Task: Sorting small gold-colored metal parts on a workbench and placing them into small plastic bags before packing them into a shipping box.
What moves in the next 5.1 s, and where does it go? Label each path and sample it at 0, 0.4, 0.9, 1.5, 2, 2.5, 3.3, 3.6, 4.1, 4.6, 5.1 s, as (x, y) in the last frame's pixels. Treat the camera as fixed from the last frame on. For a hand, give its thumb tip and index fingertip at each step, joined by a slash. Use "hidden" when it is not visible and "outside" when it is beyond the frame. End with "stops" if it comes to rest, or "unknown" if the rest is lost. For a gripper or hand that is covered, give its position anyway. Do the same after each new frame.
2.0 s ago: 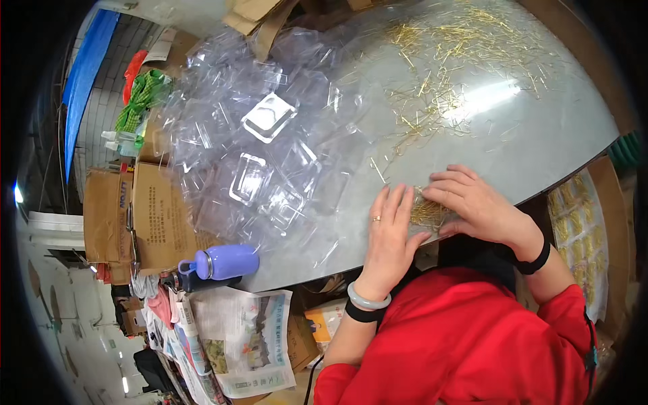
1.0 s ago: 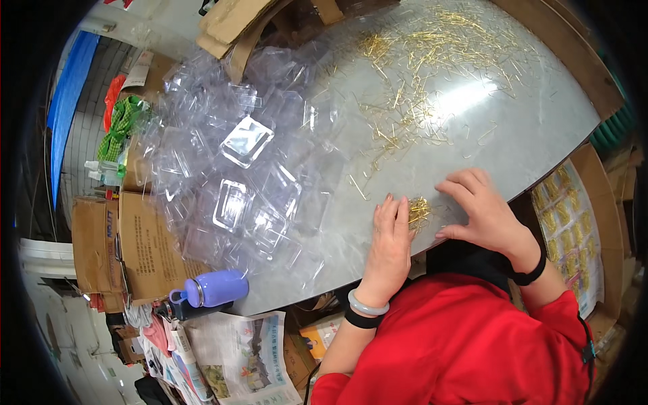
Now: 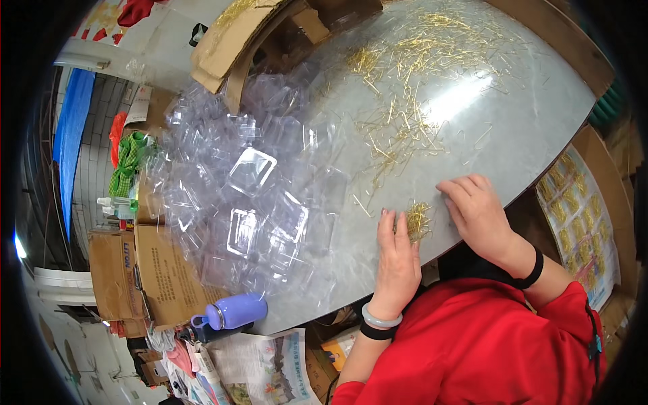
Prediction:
bunch of gold metal pins: (417, 220) (417, 220) (415, 229) (420, 236) (411, 237) (420, 231) (420, 226) (416, 225) (400, 264) (401, 277) (400, 237)
clear plastic blister tray: hidden hidden hidden hidden (324, 284) (324, 284) (336, 286) (412, 298) (415, 286) (401, 272) (402, 240)
left hand: (412, 243)/(401, 212) (413, 244)/(404, 214) (413, 241)/(402, 214) (415, 246)/(399, 208) (409, 259)/(393, 243) (405, 260)/(396, 258) (320, 293)/(319, 298) (393, 302)/(389, 307) (413, 293)/(410, 286) (401, 284)/(394, 272) (408, 248)/(382, 225)
right hand: (453, 202)/(442, 185) (447, 214)/(436, 195) (428, 242)/(411, 216) (434, 237)/(412, 217) (435, 241)/(414, 221) (445, 245)/(419, 214) (439, 229)/(419, 211) (434, 228)/(418, 211) (418, 268)/(402, 252) (419, 281)/(397, 269) (412, 241)/(393, 224)

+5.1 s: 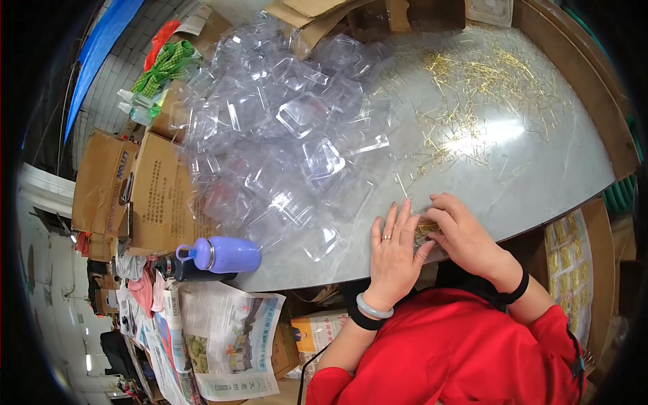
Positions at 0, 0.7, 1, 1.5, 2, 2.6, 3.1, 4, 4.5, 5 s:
bunch of gold metal pins: (426, 228) (438, 219) (441, 219) (439, 216) (433, 214) (432, 217) (429, 213) (432, 220) (436, 227) (424, 228)
clear plastic blister tray: (426, 231) (436, 223) (438, 223) (436, 220) (431, 218) (432, 221) (430, 217) (431, 222) (436, 227) (423, 228)
left hand: (429, 240)/(413, 210) (424, 239)/(419, 206) (424, 240)/(421, 209) (424, 240)/(417, 208) (427, 239)/(417, 207) (432, 242)/(419, 208) (416, 230)/(391, 204) (430, 243)/(400, 220) (434, 241)/(425, 221) (425, 247)/(414, 219)
right hand: (434, 236)/(426, 212) (460, 226)/(457, 194) (460, 221)/(461, 199) (450, 222)/(453, 206) (444, 229)/(443, 214) (443, 231)/(442, 221) (454, 211)/(454, 197) (448, 221)/(440, 199) (447, 227)/(444, 211) (455, 170)/(445, 146)

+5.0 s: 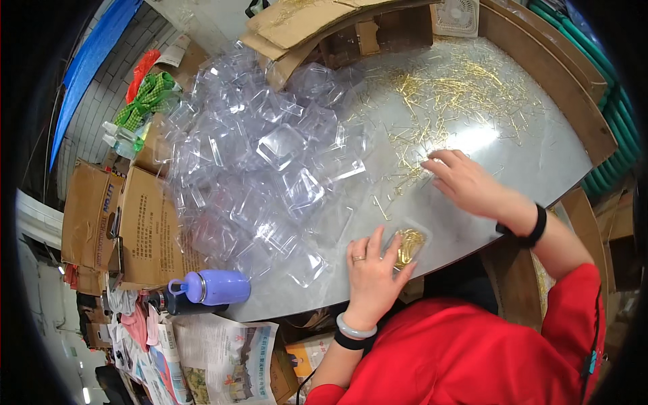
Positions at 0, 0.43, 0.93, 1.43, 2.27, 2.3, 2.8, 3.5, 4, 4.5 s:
bunch of gold metal pins: (408, 246) (378, 241) (394, 210) stops
clear plastic blister tray: (407, 246) (378, 241) (394, 210) stops
bunch of gold metal pins: (425, 152) (444, 187) (454, 198) (456, 194) (446, 209) (446, 209) (429, 214) (411, 243) (422, 243) (426, 246)
left hand: (412, 263)/(398, 238) (390, 272)/(382, 255) (404, 260)/(398, 242) (426, 262)/(428, 244) (418, 263)/(410, 239) (418, 264)/(412, 240) (412, 265)/(400, 237) (421, 262)/(404, 223) (423, 258)/(412, 226) (421, 258)/(417, 225)
right hand: (434, 187)/(423, 164) (440, 239)/(428, 204) (437, 251)/(431, 212) (440, 233)/(442, 202) (472, 239)/(488, 202) (470, 247)/(491, 207) (435, 243)/(422, 220) (434, 255)/(418, 247) (434, 242)/(428, 214) (442, 248)/(430, 230)

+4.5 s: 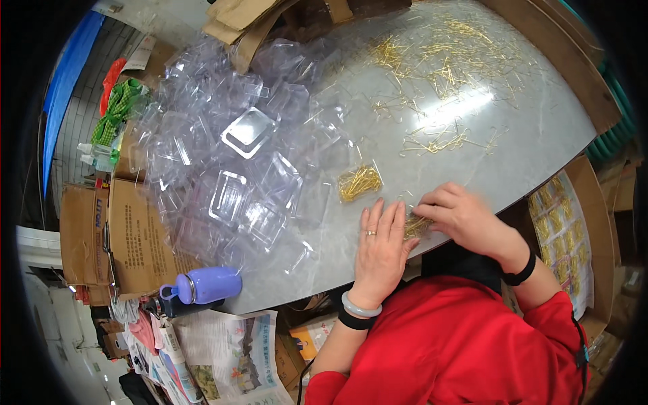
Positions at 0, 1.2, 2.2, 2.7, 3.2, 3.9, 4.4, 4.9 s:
bunch of gold metal pins: (414, 224) (387, 233) (404, 224) (400, 231) (410, 224) (409, 227) (418, 224) (416, 224)
left hand: (410, 237)/(402, 202) (393, 250)/(373, 215) (399, 254)/(372, 226) (389, 243)/(380, 221) (406, 238)/(389, 213) (395, 239)/(389, 215) (416, 248)/(402, 208) (407, 237)/(399, 203)
right hand: (432, 225)/(416, 206) (424, 233)/(397, 225) (427, 231)/(406, 204) (420, 240)/(400, 220) (427, 237)/(414, 210) (423, 235)/(410, 208) (431, 237)/(422, 208) (423, 240)/(411, 204)

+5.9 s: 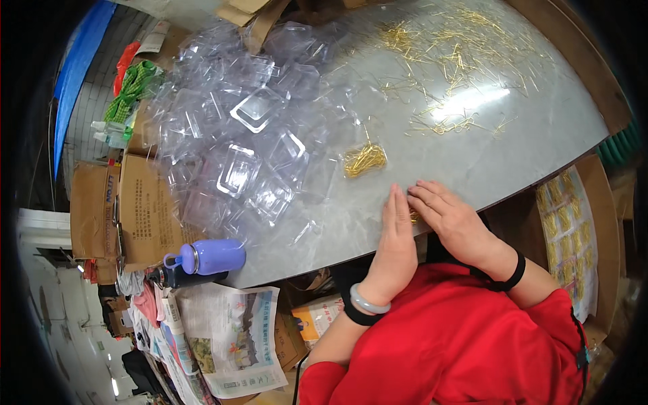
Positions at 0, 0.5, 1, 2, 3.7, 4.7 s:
bunch of gold metal pins: (364, 160) (363, 160) (394, 255) (388, 222) hidden (397, 207)
clear plastic blister tray: (364, 160) (363, 160) (396, 255) (388, 220) hidden (397, 208)
bunch of gold metal pins: (414, 215) (417, 204) (425, 196) (394, 213) hidden (400, 209)
left hand: (402, 226)/(393, 190) (345, 172)/(348, 176) (369, 268)/(372, 269) (390, 236)/(385, 233) (398, 220)/(390, 190) (411, 232)/(372, 184)
right hand: (429, 220)/(414, 197) (438, 204)/(427, 189) (442, 199)/(435, 183) (409, 216)/(401, 199) (414, 219)/(410, 197) (398, 216)/(400, 174)

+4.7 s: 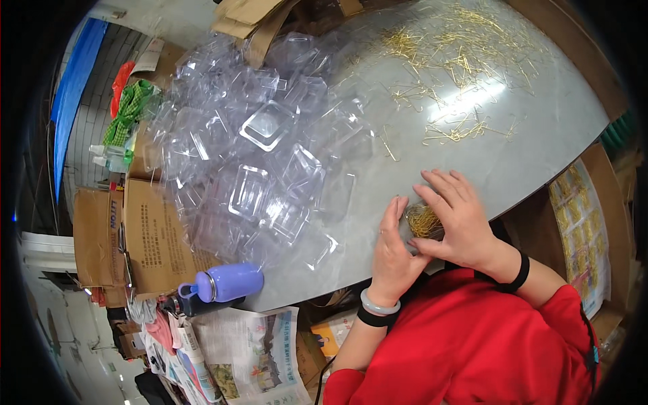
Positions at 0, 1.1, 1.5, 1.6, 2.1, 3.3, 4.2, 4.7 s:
bunch of gold metal pins: (423, 220) (436, 211) (440, 209) (438, 209) (431, 212) (594, 279) stops
clear plastic blister tray: (423, 221) (437, 213) (440, 211) (439, 212) (431, 212) (594, 279) stops
bunch of gold metal pins: (423, 220) (436, 211) (440, 209) (438, 209) (431, 212) (594, 279) stops
left hand: (434, 242)/(394, 197) (443, 235)/(430, 201) (441, 234)/(429, 203) (441, 234)/(429, 202) (438, 249)/(388, 192) (382, 233)/(352, 202) (374, 240)/(354, 211) (378, 236)/(349, 210)
right hand: (422, 227)/(422, 185) (442, 195)/(424, 159) (444, 191)/(439, 168) (444, 192)/(441, 174) (453, 188)/(448, 165) (600, 285)/(602, 286) stops

